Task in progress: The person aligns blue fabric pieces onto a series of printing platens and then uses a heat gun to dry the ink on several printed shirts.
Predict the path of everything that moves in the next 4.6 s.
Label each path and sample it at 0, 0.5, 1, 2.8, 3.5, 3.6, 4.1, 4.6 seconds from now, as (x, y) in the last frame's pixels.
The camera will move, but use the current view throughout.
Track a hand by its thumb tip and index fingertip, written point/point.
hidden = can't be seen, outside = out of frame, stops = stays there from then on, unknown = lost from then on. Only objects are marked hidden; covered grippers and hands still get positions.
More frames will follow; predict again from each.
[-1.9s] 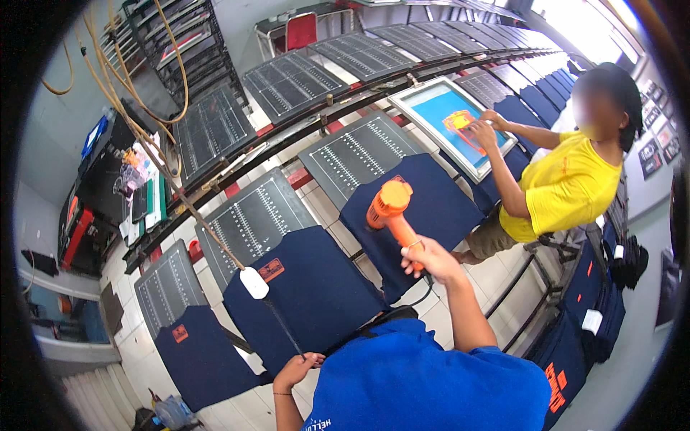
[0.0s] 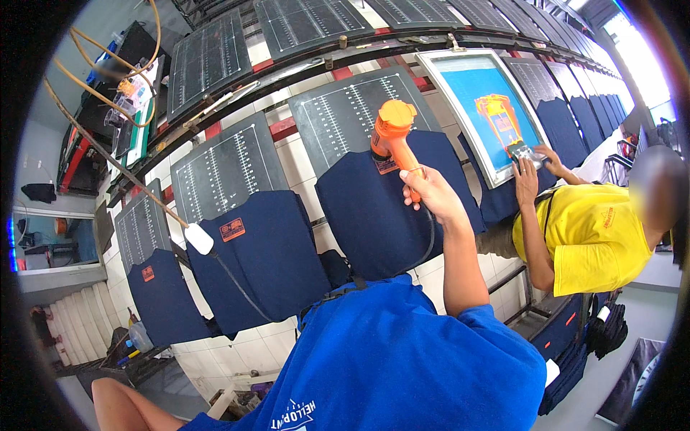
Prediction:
orange heat gun: (397, 140) (405, 143) (412, 153) (414, 137) (393, 143) (391, 144) (406, 154) (398, 138)
power cord with white plug: (198, 238) (198, 238) (198, 238) (198, 238) (198, 238) (198, 238) (215, 255) (238, 292)
right hand: (401, 172)/(403, 178) (409, 175)/(409, 181) (418, 188)/(418, 192) (418, 168)/(419, 177) (398, 177)/(400, 183) (396, 180)/(399, 185) (408, 188)/(410, 196) (397, 171)/(396, 176)

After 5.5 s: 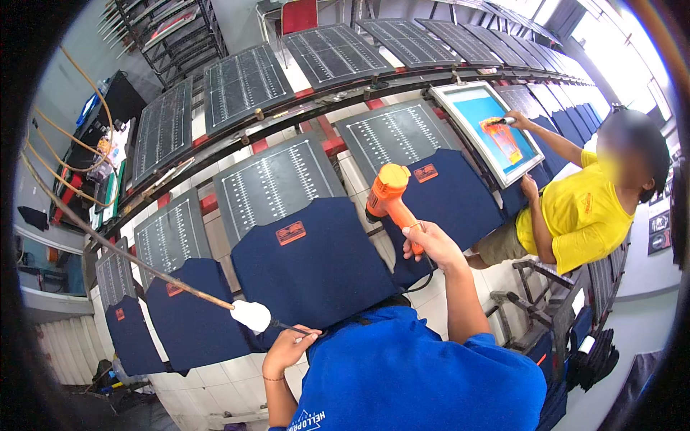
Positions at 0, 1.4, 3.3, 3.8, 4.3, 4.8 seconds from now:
orange heat gun: (392, 199) (452, 153) (460, 140) (459, 138) (463, 145) (458, 149)
power cord with white plug: (251, 316) (236, 278) stops
left hand: (316, 336)/(318, 336) (292, 237)/(270, 231) (302, 241)/(281, 229) (310, 244)/(290, 231) (307, 250)/(286, 238) (297, 247)/(276, 240)
right hand: (404, 228)/(404, 235) (456, 186)/(454, 193) (458, 172)/(457, 179) (458, 170)/(456, 177) (463, 178)/(462, 186) (463, 183)/(462, 190)

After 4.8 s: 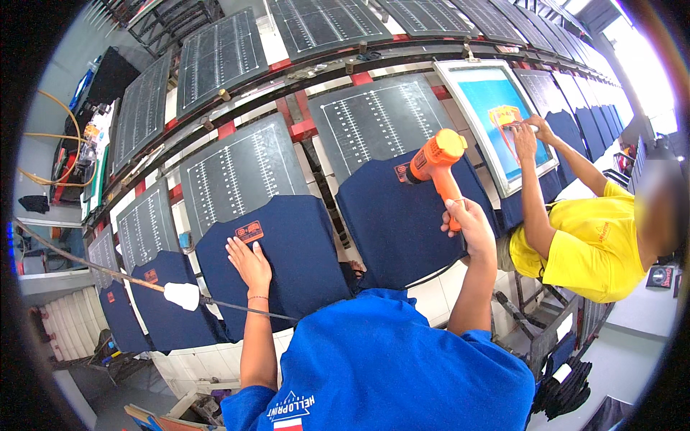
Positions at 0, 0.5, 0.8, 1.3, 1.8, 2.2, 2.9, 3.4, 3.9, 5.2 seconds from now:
orange heat gun: (439, 164) (427, 160) (441, 175) hidden outside outside (352, 88) (349, 86) (344, 90) (344, 90)
power cord with white plug: (182, 295) (182, 295) (182, 288) (101, 270) (111, 203) (115, 189) (123, 175) stops
navy printed shirt panel: (401, 221) (401, 221) (401, 221) (401, 221) (401, 221) (401, 221) (401, 221) (401, 221) (433, 222) (479, 234)
left hand: (259, 244)/(238, 236) (269, 249)/(254, 235) (264, 311)/(290, 306) (246, 322)/(284, 306) unknown
right hand: (446, 201)/(444, 207) (435, 195)/(431, 201) (448, 211)/(428, 194) unknown

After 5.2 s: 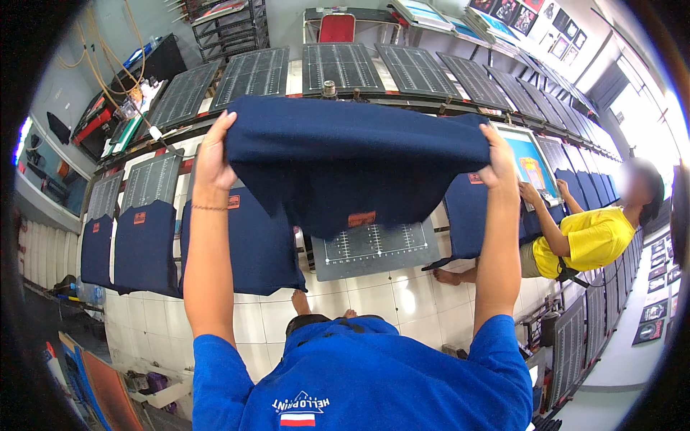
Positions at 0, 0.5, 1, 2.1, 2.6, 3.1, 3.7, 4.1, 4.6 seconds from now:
navy printed shirt panel: (257, 242) (257, 242) (257, 242) (236, 238) (295, 242) (214, 277) (144, 147) (164, 249) (206, 249)
navy printed shirt panel: (356, 156) (378, 233) (364, 222) (294, 226) stops
left hand: (233, 120)/(245, 111) (307, 305)/(306, 296) (202, 301)/(194, 295) (258, 268)/(280, 270) (301, 294)/(326, 299) (104, 299)/(111, 280) (48, 186)/(46, 170) (116, 306)/(115, 301) (164, 339)/(161, 335)
right hand: (484, 128)/(476, 126) (455, 250)/(454, 250) (437, 256)/(449, 252) (166, 242)/(161, 237) (207, 267)/(167, 188) (409, 155)/(405, 136) (185, 67)/(191, 79) (234, 273)/(240, 270) (283, 325)/(285, 327)

